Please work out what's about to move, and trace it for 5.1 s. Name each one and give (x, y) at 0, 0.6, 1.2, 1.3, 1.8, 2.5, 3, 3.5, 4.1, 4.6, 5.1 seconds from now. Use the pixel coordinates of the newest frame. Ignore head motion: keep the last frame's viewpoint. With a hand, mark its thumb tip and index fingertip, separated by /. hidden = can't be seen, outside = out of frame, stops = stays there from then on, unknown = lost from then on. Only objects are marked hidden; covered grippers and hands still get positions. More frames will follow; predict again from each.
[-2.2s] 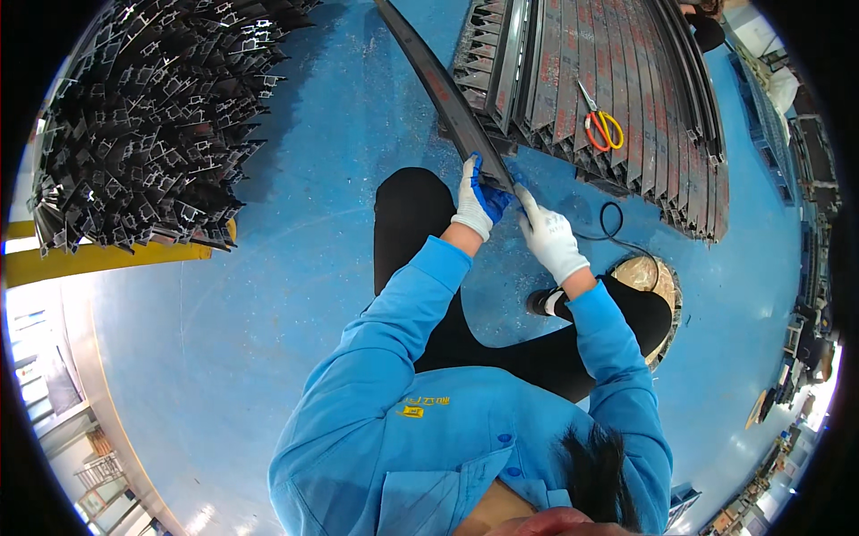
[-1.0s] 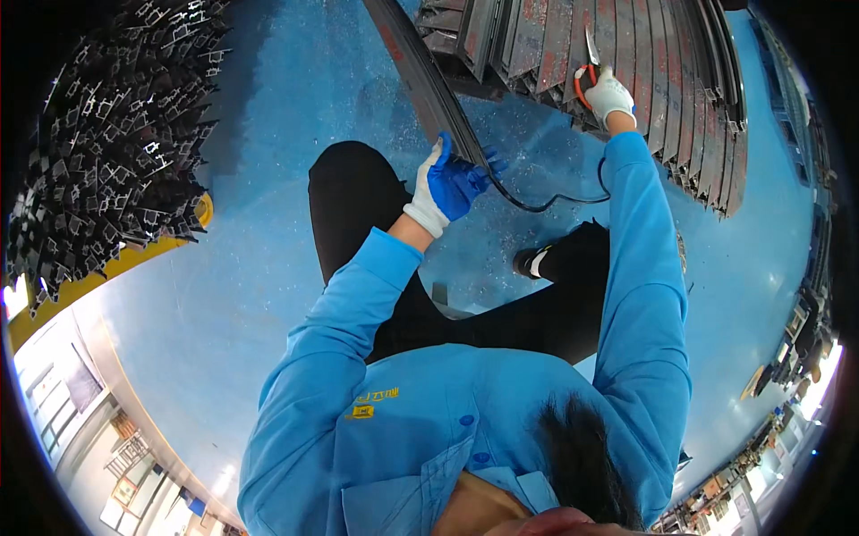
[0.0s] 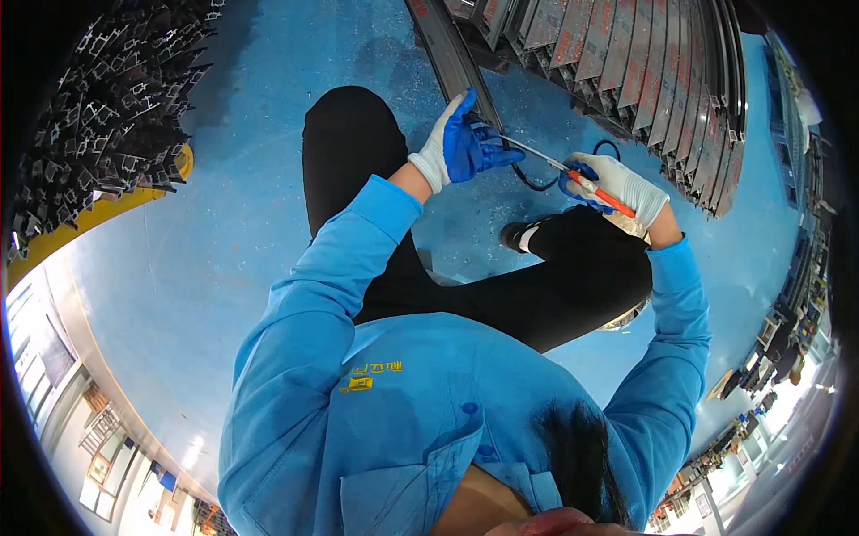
scissors with red and yellow handles: (569, 172) (568, 171) (569, 174) (571, 173) (603, 64) (612, 60) stops
curved dark metal profile: (450, 56) (453, 58) (454, 59) (455, 58) (444, 28) outside outside (482, 22) hidden hidden hidden
black rubber seal strip: (540, 188) (540, 187) (540, 186) (541, 184) (591, 174) (622, 154) (614, 171) (604, 193) (616, 231) (561, 407) hidden
left hand: (473, 89)/(501, 106) (478, 88)/(507, 109) (477, 89)/(506, 112) (477, 88)/(507, 112) (480, 94)/(508, 111) (491, 96)/(514, 110) (471, 74)/(498, 83) (505, 65)/(533, 78) outside unknown
right hand: (567, 185)/(570, 173) (570, 187)/(569, 175) (571, 195)/(571, 178) (575, 194)/(575, 175) (600, 80)/(613, 70) (520, 80)/(526, 80) (505, 91)/(526, 81) (566, 254)/(589, 237) (711, 239)/(754, 215) unknown

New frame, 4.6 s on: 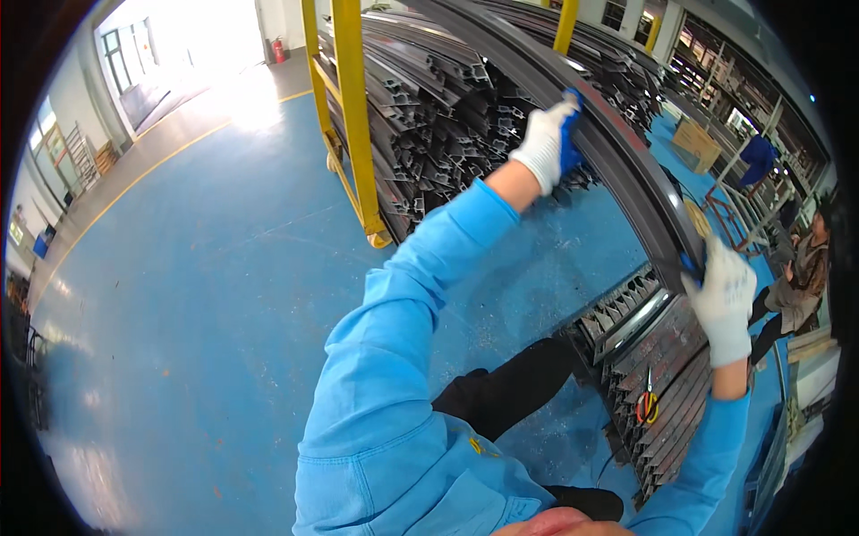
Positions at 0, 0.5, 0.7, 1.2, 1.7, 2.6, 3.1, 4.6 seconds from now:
curved dark metal profile: (577, 107) (450, 61) (422, 56) (408, 56) hidden hidden hidden hidden
curved dark metal profile: (638, 322) (638, 322) (638, 322) (638, 322) (638, 322) (638, 322) (646, 312) (614, 295)
black rubber seal strip: (607, 466) (611, 231) (544, 233) (534, 227) (559, 406) (602, 439) (601, 420) (595, 418)
left hand: (571, 100)/(578, 116) (423, 44)/(429, 57) (415, 69)/(396, 63) (472, 105)/(443, 70) (443, 91)/(424, 64) (602, 239)/(615, 225) (602, 343)/(598, 323) (557, 312)/(551, 302)
right hand: (691, 274)/(706, 238) (510, 75)/(541, 77) (448, 81)/(481, 82) (462, 63)/(485, 68) (592, 175)/(607, 174) (673, 412)/(664, 410) (629, 412)/(625, 414) (627, 409)/(622, 412)

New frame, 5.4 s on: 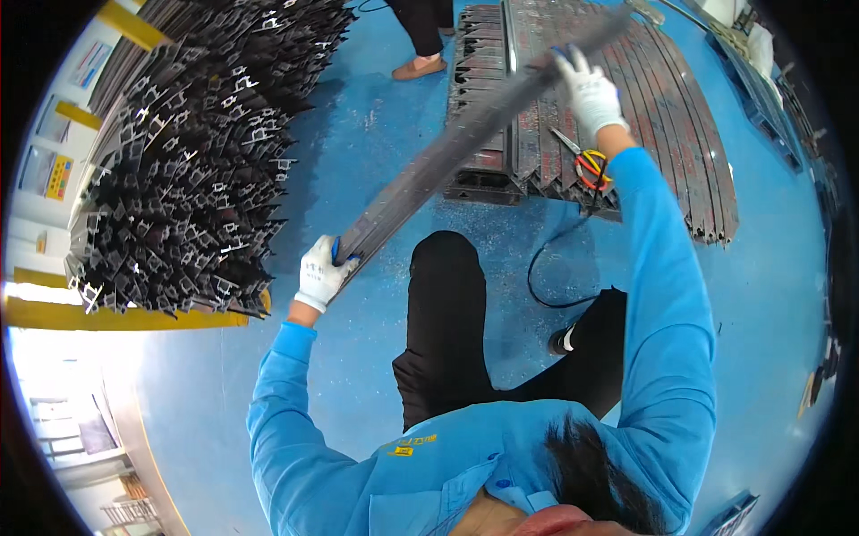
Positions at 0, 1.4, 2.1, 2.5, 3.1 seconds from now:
curved dark metal profile: (456, 145) (470, 180) (459, 163) (465, 167) (468, 169)
black rubber seal strip: (544, 252) (523, 271) (525, 278) stops
left hand: (352, 260)/(337, 242) (481, 202)/(504, 193) (474, 182)/(499, 174) stops
right hand: (580, 88)/(564, 62) (514, 200)/(526, 204) (576, 275)/(572, 268) (558, 287)/(560, 274) (589, 275)/(593, 261)

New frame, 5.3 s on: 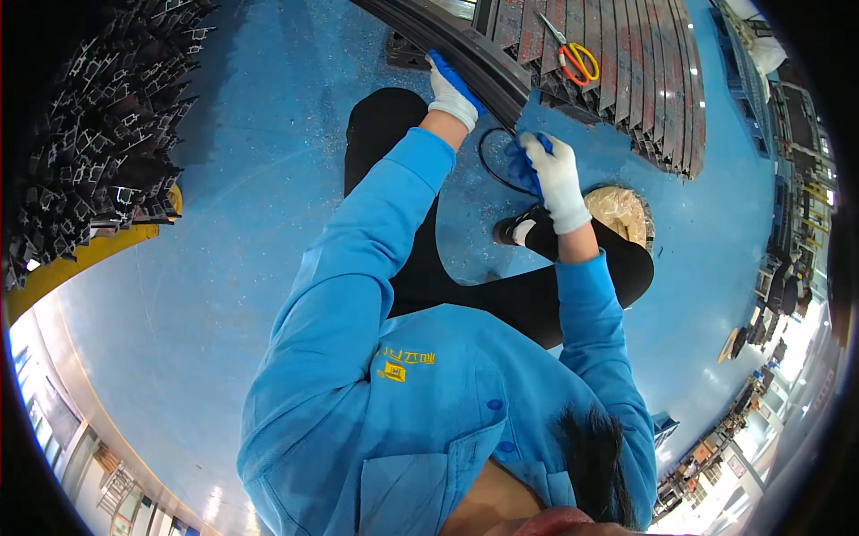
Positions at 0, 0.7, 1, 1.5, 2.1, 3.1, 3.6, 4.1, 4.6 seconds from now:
curved dark metal profile: (440, 38) (427, 29) (423, 25) (407, 19) (408, 19) (410, 20) (420, 24) stops
black rubber seal strip: (485, 161) (479, 155) (482, 150) (470, 184) (452, 193) (458, 182) (462, 180) (531, 168) (462, 168)
left hand: (430, 46)/(464, 37) (404, 42)/(447, 22) (407, 43)/(451, 27) (418, 46)/(467, 38) (413, 50)/(457, 37) (438, 38)/(473, 42) (464, 46)/(473, 50) stops
right hand: (526, 142)/(519, 144) (518, 171)/(515, 140) (495, 148)/(491, 115) (516, 170)/(505, 138) (520, 169)/(510, 137) (510, 160)/(500, 128) (518, 166)/(514, 137) (584, 214)/(583, 186) (530, 173)/(527, 137)

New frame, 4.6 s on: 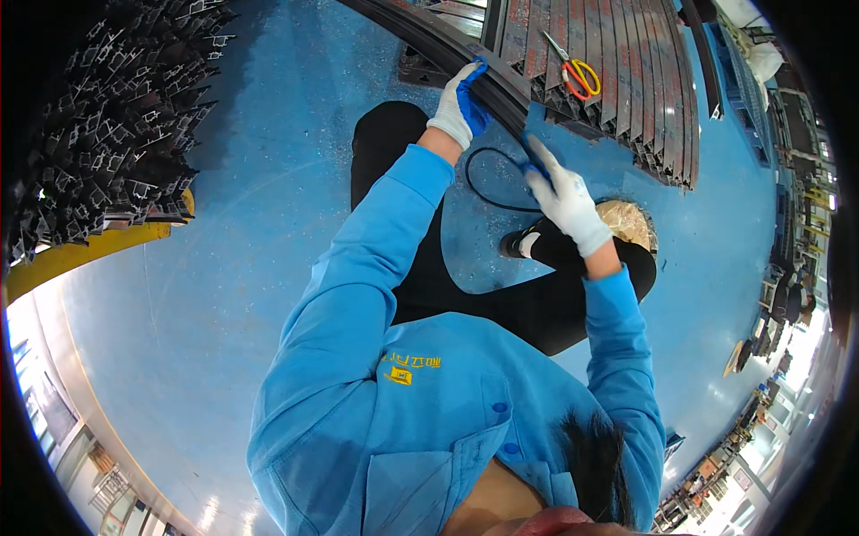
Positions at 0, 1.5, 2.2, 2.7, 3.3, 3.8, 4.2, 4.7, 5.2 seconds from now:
black rubber seal strip: (472, 177) (539, 160) (520, 146) (534, 152) (535, 151) (586, 171) (661, 201) (596, 203) (544, 193)
left hand: (477, 63)/(489, 65) (478, 61)/(487, 64) (481, 65)/(489, 66) (486, 61)/(494, 65) (483, 66)/(489, 66) (470, 54)/(483, 54) (469, 52)/(481, 49) (473, 58)/(482, 57) (480, 68)/(488, 69)
right hand: (537, 182)/(534, 146) (550, 190)/(543, 153) (538, 177)/(527, 140) (548, 182)/(537, 145) (548, 181)/(542, 152) (643, 210)/(643, 201) (790, 295)/(791, 309) (660, 241)/(665, 240) (542, 173)/(539, 154)

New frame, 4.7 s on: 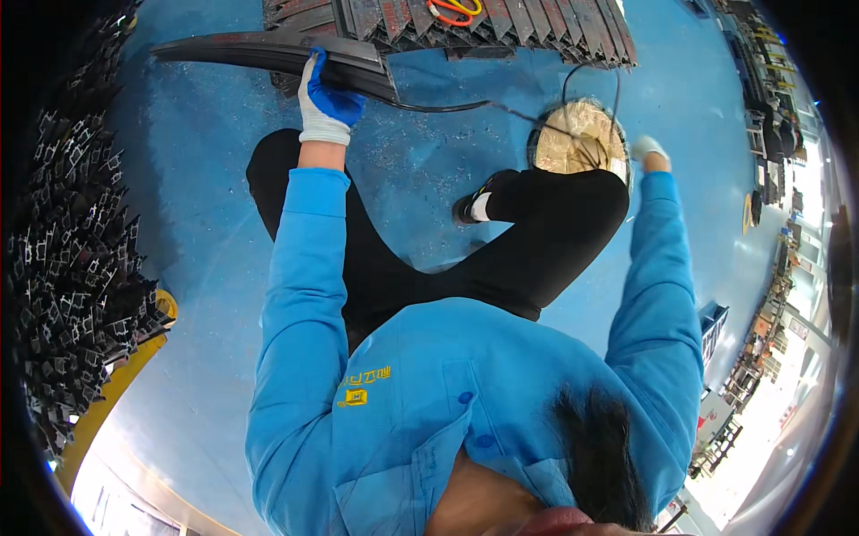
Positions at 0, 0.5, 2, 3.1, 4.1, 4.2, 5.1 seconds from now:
curved dark metal profile: (285, 52) (293, 56) (272, 50) stops
black rubber seal strip: (537, 121) (459, 146) (433, 114) (408, 110) (435, 118) (435, 119) (458, 127)
left hand: (318, 55)/(329, 47) (332, 58)/(343, 53) (344, 44)/(354, 62) (349, 54)/(358, 60) (355, 49)/(355, 71) (356, 49)/(356, 72) (362, 54)/(357, 76)
right hand: (621, 133)/(626, 129) (447, 128)/(435, 109) (450, 132)/(427, 108) (433, 132)/(409, 105) (461, 137)/(443, 111) (469, 141)/(450, 115) (519, 160)/(499, 135)

